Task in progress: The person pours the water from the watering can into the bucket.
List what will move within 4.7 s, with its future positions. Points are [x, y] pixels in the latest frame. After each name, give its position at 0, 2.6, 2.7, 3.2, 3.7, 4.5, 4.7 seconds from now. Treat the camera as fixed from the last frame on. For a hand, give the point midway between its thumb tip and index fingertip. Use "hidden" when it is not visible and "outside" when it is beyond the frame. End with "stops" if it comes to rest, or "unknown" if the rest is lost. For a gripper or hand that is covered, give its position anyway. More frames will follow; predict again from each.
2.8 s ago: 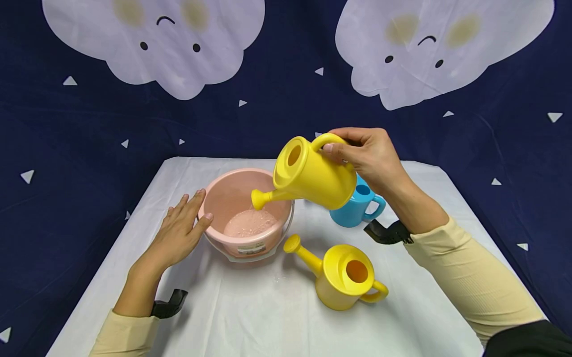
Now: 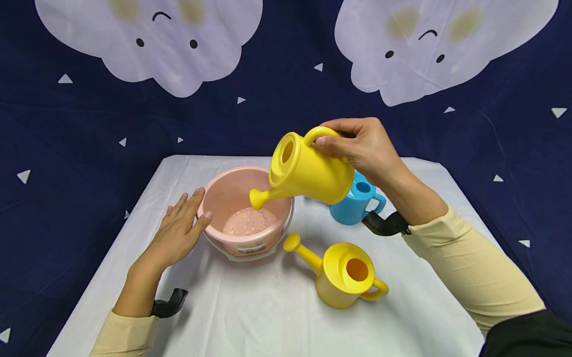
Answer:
right hand: [316, 138] [310, 135] [309, 135] [302, 133] [299, 133] [294, 132] [292, 133]

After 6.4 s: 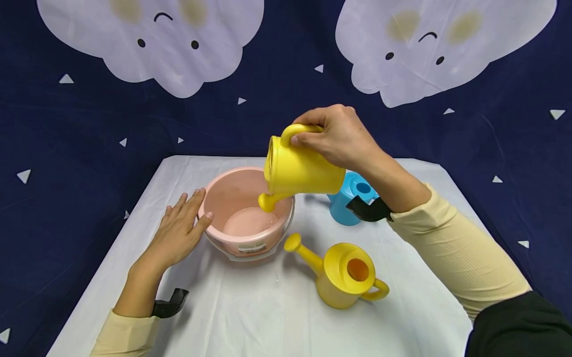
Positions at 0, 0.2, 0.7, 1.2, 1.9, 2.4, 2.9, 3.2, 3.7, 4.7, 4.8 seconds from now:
yellow watering can: [304, 166] [305, 164] [307, 162] [306, 158] [310, 161] [314, 161] [316, 162] [317, 164] [322, 164] [333, 168] [333, 168]
right hand: [292, 135] [294, 135] [299, 130] [307, 125] [311, 128] [315, 128] [319, 129] [322, 132] [333, 134] [355, 143] [357, 143]

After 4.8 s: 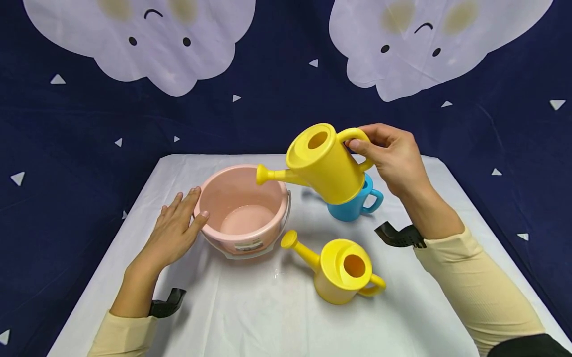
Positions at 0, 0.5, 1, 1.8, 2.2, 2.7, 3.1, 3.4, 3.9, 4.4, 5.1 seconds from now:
yellow watering can: [326, 165] [333, 166] [339, 170] [348, 176] [352, 184] [355, 193] [356, 196] [359, 200] [355, 212] [353, 215] [349, 220]
right hand: [349, 139] [365, 144] [375, 154] [386, 169] [389, 182] [390, 193] [391, 198] [394, 203] [388, 217] [384, 223] [379, 230]

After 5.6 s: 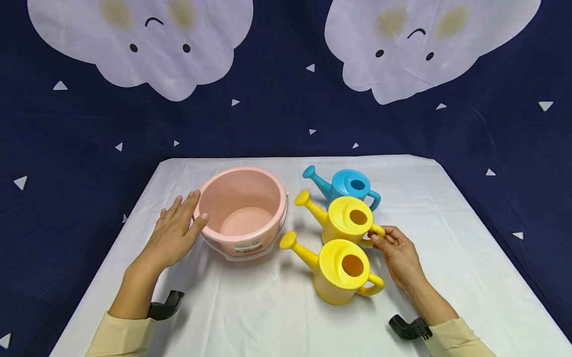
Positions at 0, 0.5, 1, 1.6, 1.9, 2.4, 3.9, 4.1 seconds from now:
right hand: [375, 232] [372, 234] [373, 236] [373, 233] [375, 229] [384, 215] [387, 199] [384, 197]

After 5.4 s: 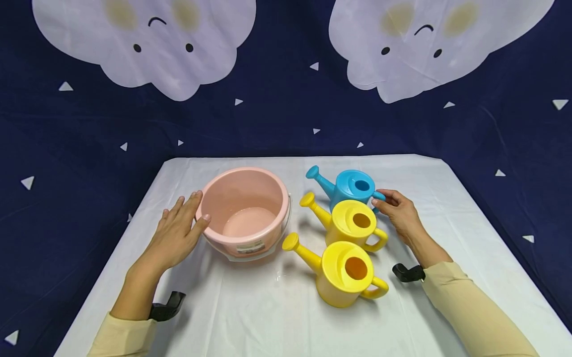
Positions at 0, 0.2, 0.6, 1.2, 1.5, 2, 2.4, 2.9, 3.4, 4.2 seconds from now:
blue watering can: [353, 190] [353, 190] [353, 190] [353, 191] [353, 191] [353, 191] [353, 191] [355, 191] [356, 190] [364, 187]

